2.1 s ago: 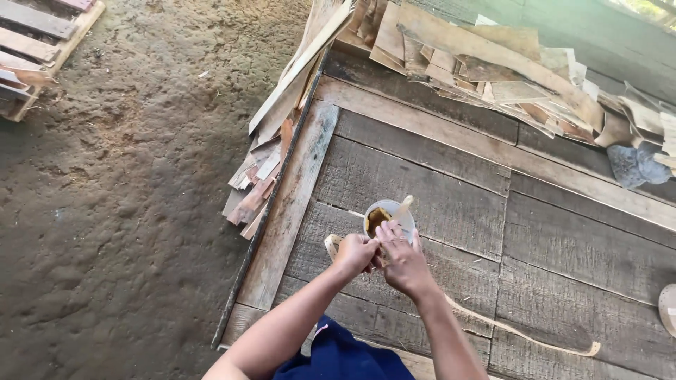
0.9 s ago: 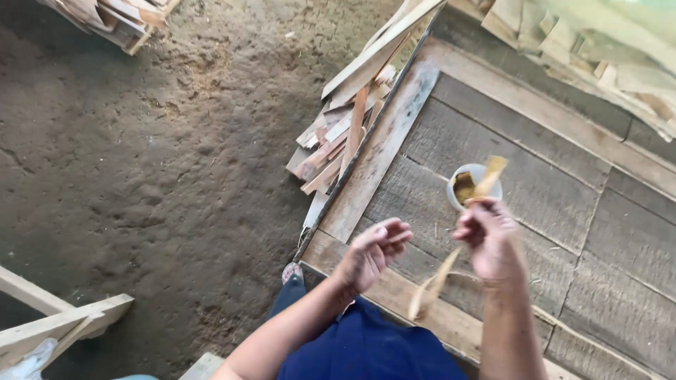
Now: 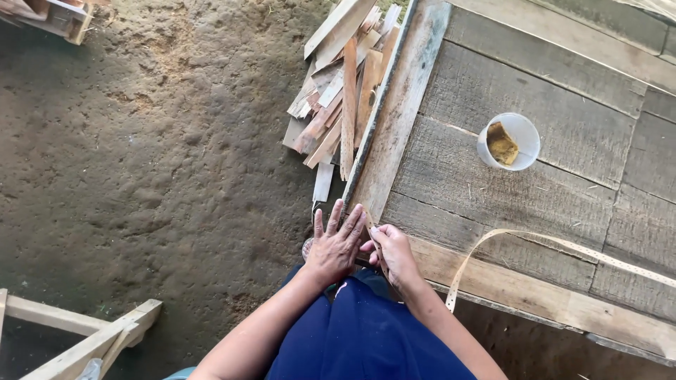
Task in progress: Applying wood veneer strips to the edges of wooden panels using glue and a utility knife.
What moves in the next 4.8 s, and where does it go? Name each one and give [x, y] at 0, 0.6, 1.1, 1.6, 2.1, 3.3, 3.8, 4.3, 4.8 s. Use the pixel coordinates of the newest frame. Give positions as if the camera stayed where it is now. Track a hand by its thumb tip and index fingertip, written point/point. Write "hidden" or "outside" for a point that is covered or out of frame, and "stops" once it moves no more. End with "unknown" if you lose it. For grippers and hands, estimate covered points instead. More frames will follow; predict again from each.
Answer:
long perforated paper tape strip: [507, 231] [508, 230] [505, 229] [497, 231] [503, 238] [524, 232] [552, 233] [574, 209] [610, 164]
left hand: [359, 242]/[365, 215] [363, 244]/[373, 218] [360, 252]/[374, 231] [363, 252]/[373, 232] [392, 222]/[386, 218] [517, 140]/[513, 132] [530, 130]/[523, 127] [523, 146]/[516, 148] [517, 147]/[512, 145]
right hand: [374, 228]/[373, 234] [373, 233]/[372, 239] [375, 242]/[374, 247] [386, 242]/[386, 247] [395, 224]/[391, 221] [542, 174]/[547, 158] [533, 157]/[541, 140] [614, 183]/[624, 141] [531, 175]/[531, 154]

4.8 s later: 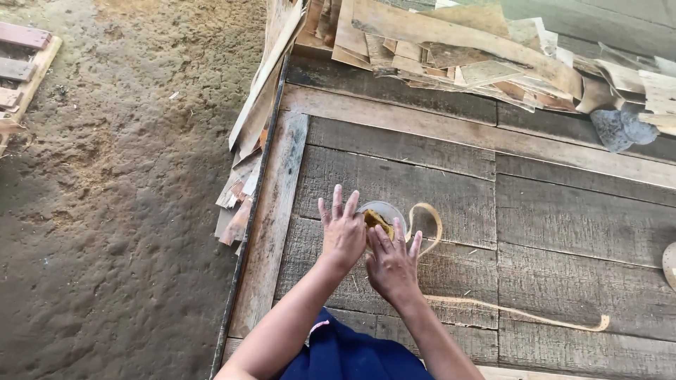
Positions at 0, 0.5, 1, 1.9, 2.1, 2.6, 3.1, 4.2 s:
long perforated paper tape strip: [437, 234] [422, 262] [407, 267] [363, 287] [360, 288] [349, 290] [328, 289] [348, 280]
left hand: [359, 227]/[357, 224] [346, 217]/[348, 209] [314, 272]/[307, 269] [248, 309]/[237, 281] [255, 311]/[248, 286] [173, 372]/[177, 365] outside [217, 374]/[199, 353]
right hand: [370, 256]/[372, 232] [386, 260]/[379, 228] [327, 282]/[321, 257] [272, 327]/[268, 331] [276, 340]/[271, 338] [215, 356]/[209, 348] [215, 354]/[208, 339] [227, 339]/[235, 332]

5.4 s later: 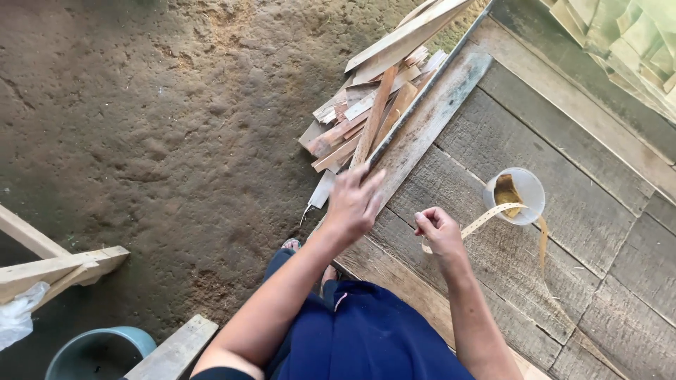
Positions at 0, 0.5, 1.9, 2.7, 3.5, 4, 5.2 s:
clear plastic cup with yellow sponge: [514, 195] [514, 195] [514, 195] [514, 195] [541, 282] outside outside
long perforated paper tape strip: [543, 232] [551, 239] [544, 225] [424, 323] outside outside outside
left hand: [383, 198]/[386, 180] [398, 203]/[411, 179] [390, 221]/[407, 192] [430, 273]/[433, 282] [527, 370]/[527, 370] unknown
right hand: [417, 216]/[417, 221] [441, 223]/[439, 224] [440, 228]/[434, 220] [534, 244]/[554, 234] [602, 303]/[623, 289] outside outside

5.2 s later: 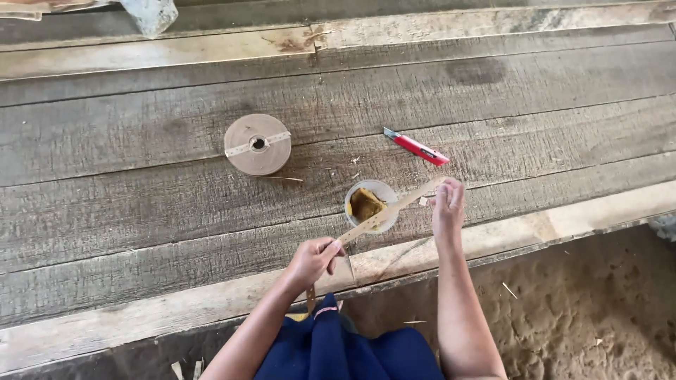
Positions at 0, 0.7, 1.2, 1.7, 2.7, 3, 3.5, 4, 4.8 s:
long perforated paper tape strip: [354, 232] [351, 262] [400, 240] [457, 249] [461, 303] [467, 293] [463, 288] [456, 291] [444, 299]
left hand: [337, 244]/[345, 256] [370, 221]/[375, 234] [415, 262]/[423, 281] [471, 289]/[479, 276] [413, 285]/[401, 260] [409, 287]/[399, 259] [409, 292]/[418, 290] [418, 288]/[413, 273] [419, 288]/[412, 268]
right hand: [440, 184]/[443, 181] [396, 235]/[376, 205] [417, 227]/[392, 205] [473, 219]/[447, 215] [436, 267]/[434, 267] [426, 271]/[424, 269] [421, 274]/[422, 275] [416, 271]/[421, 271] [414, 268]/[420, 272]

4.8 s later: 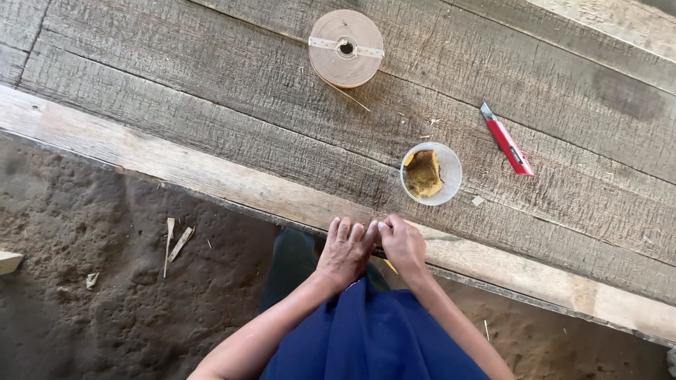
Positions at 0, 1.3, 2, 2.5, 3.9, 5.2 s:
long perforated paper tape strip: [390, 266] [395, 262] [390, 261] [380, 259] [398, 268] [419, 260]
left hand: [372, 244]/[375, 222] [363, 225]/[353, 205] [393, 246]/[385, 210] [384, 230]/[377, 201] [371, 253]/[375, 230] [406, 227]/[419, 222]
right hand: [379, 225]/[383, 232] [388, 232]/[403, 233] [387, 233]/[387, 231] [395, 229]/[379, 232] [380, 242]/[381, 252] [434, 239]/[429, 244]

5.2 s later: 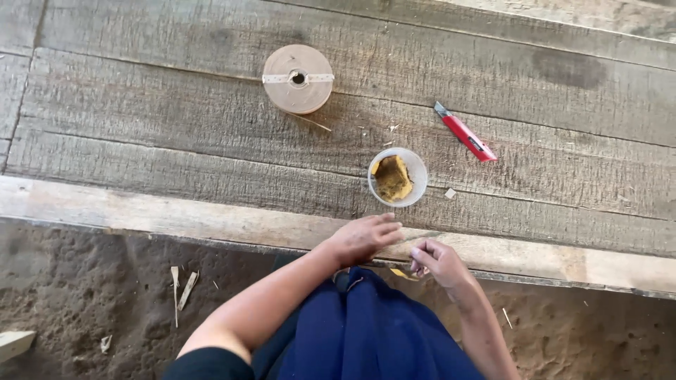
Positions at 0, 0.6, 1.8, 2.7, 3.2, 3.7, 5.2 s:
clear plastic cup with yellow sponge: [397, 176] [397, 176] [424, 217] outside outside outside outside
long perforated paper tape strip: [402, 273] [419, 275] [425, 284] outside outside outside outside
left hand: [386, 243]/[398, 236] [404, 246]/[423, 227] [400, 219]/[405, 201] outside outside outside outside
right hand: [413, 250]/[410, 256] [439, 260]/[432, 265] [447, 274]/[447, 258] outside outside outside outside

